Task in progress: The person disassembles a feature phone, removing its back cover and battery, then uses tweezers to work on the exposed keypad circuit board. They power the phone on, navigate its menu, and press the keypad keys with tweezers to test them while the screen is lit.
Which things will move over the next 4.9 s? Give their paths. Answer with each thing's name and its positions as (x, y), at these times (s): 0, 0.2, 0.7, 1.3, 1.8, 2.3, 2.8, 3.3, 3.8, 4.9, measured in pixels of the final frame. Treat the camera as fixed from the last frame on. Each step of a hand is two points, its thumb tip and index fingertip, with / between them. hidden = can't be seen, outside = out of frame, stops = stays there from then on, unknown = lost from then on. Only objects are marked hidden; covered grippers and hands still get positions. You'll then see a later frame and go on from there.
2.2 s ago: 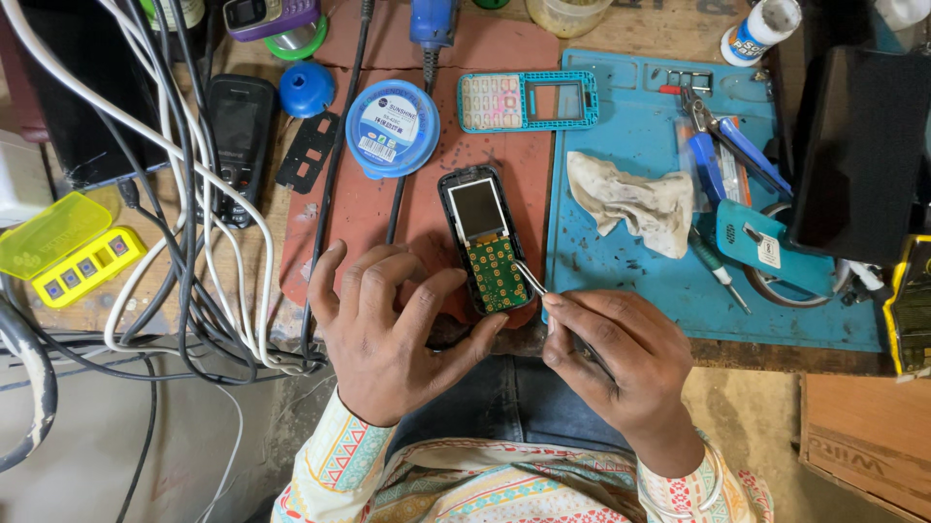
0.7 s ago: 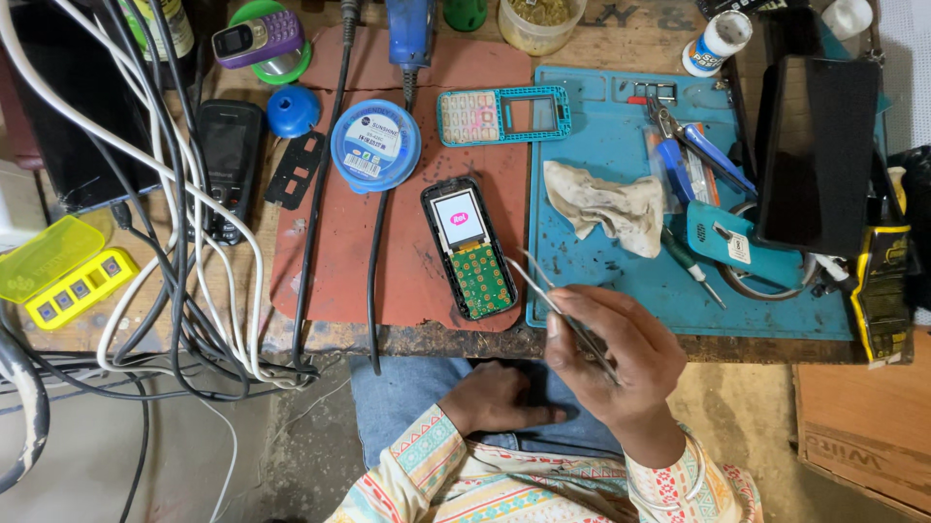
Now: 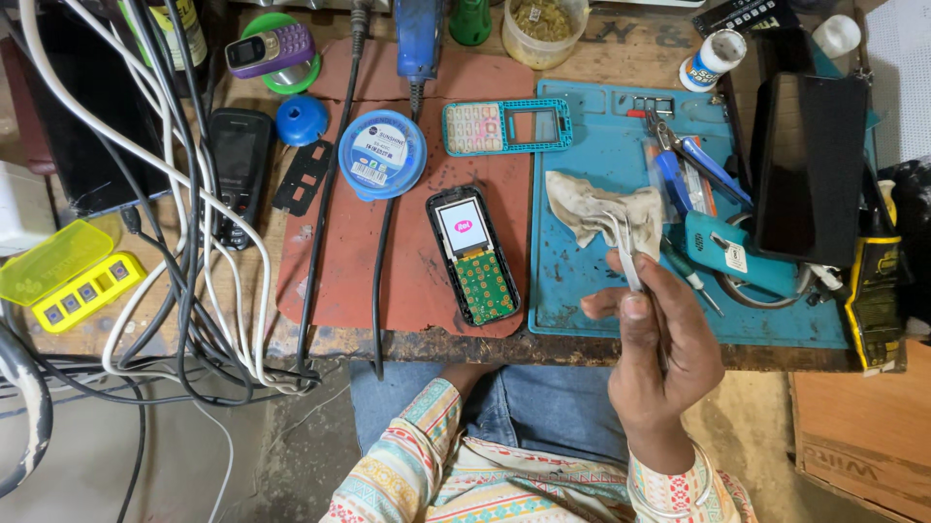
curved metal tweezers: (640, 288) (627, 294) (600, 303) (596, 304) (596, 304) (590, 307) (584, 310) (581, 308) stops
right hand: (634, 300)/(648, 255) (605, 293)/(627, 256) (578, 294)/(605, 264) (577, 296)/(599, 267) (578, 299)/(599, 270) (572, 301)/(591, 274) (569, 301)/(586, 277) (566, 303)/(583, 279) stops

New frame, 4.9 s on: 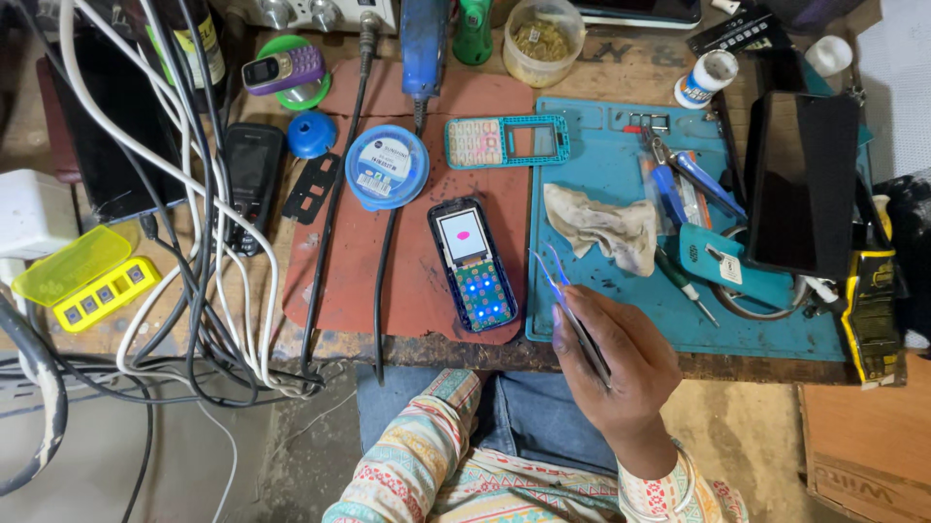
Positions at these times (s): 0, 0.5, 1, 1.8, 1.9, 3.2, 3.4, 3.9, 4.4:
black feature phone with exposed keypad board: (471, 264) (471, 264) (471, 264) (471, 264) (471, 264) (491, 206) (492, 211) (499, 212) (502, 214)
curved metal tweezers: (575, 320) (578, 318) (579, 320) (582, 319) (585, 318) (561, 325) (554, 319) (544, 306) (541, 303)
right hand: (561, 314)/(575, 288) (562, 313)/(579, 289) (560, 318)/(578, 289) (564, 315)/(587, 292) (568, 315)/(592, 290) (547, 319)/(568, 299) (534, 311)/(557, 292) (525, 302)/(544, 284) (519, 304)/(537, 286)

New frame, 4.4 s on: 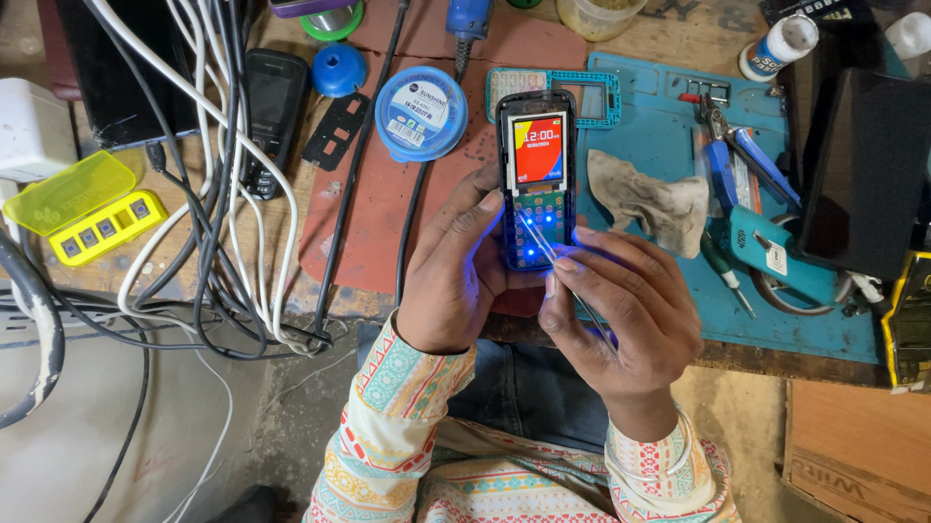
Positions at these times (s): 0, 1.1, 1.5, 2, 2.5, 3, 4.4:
curved metal tweezers: (567, 279) (585, 297) (581, 296) (575, 290) (576, 292) (574, 281) (579, 290)
right hand: (543, 278)/(565, 260) (553, 299)/(590, 277) (547, 304)/(584, 272) (539, 300)/(573, 268) (541, 294)/(574, 268) (542, 283)/(575, 257) (545, 290)/(579, 267)

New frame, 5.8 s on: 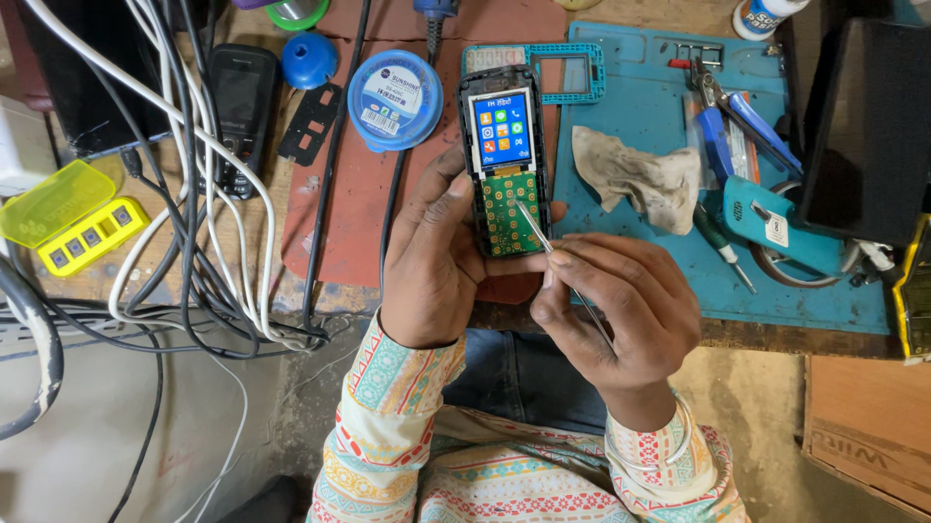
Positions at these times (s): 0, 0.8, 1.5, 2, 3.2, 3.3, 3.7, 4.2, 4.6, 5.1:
curved metal tweezers: (564, 273) (569, 268) (564, 280) (561, 274) (560, 276) (560, 277) (618, 278) (602, 267) (566, 264) (554, 263)
right hand: (534, 280)/(565, 252) (541, 270)/(569, 247) (531, 284)/(564, 259) (530, 278)/(559, 250) (533, 277)/(559, 253) (534, 276)/(560, 254) (607, 264)/(644, 239) (571, 243)/(613, 236) (536, 249)/(557, 223) (531, 256)/(548, 235)

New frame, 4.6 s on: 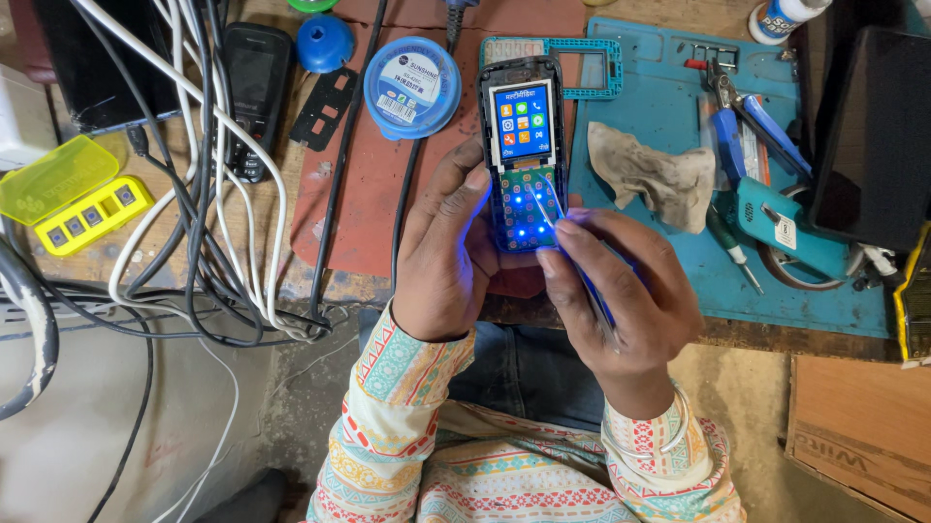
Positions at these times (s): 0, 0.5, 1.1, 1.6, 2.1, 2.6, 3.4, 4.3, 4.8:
curved metal tweezers: (575, 260) (563, 259) (560, 256) (560, 256) (560, 256) (555, 256) (568, 255) (565, 265) (583, 261)
right hand: (544, 245)/(568, 219) (540, 251)/(558, 231) (532, 257)/(552, 227) (530, 260)/(551, 228) (530, 259)/(553, 227) (531, 254)/(548, 224) (534, 259)/(559, 226) (538, 258)/(561, 228) (545, 264)/(571, 227)

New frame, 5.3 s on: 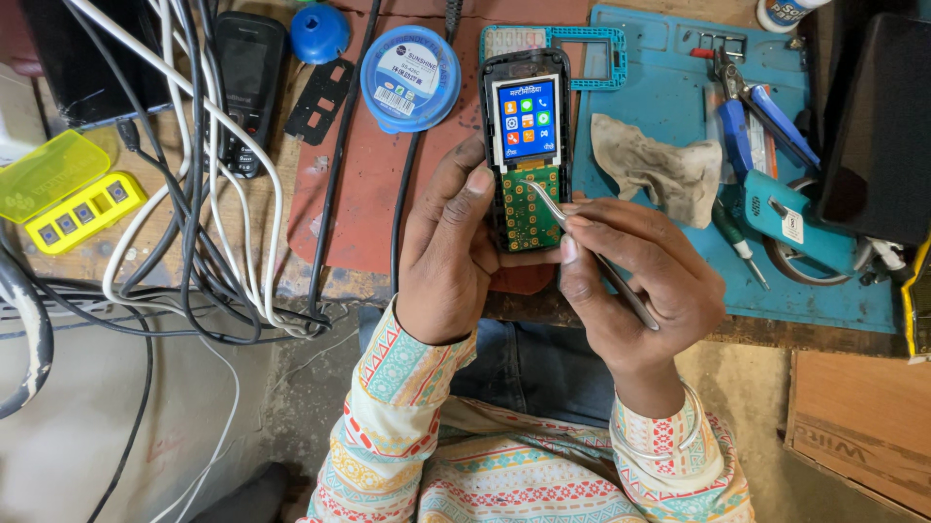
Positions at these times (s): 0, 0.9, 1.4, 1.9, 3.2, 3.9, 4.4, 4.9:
curved metal tweezers: (595, 254) (598, 240) (599, 245) (580, 270) (568, 272) (566, 274) (578, 268) (566, 259)
right hand: (567, 245)/(582, 218) (575, 231)/(582, 209) (582, 233)/(588, 212) (545, 260)/(574, 236) (551, 259)/(566, 252) (543, 257)/(561, 251) (546, 259)/(573, 243) (542, 254)/(561, 238)

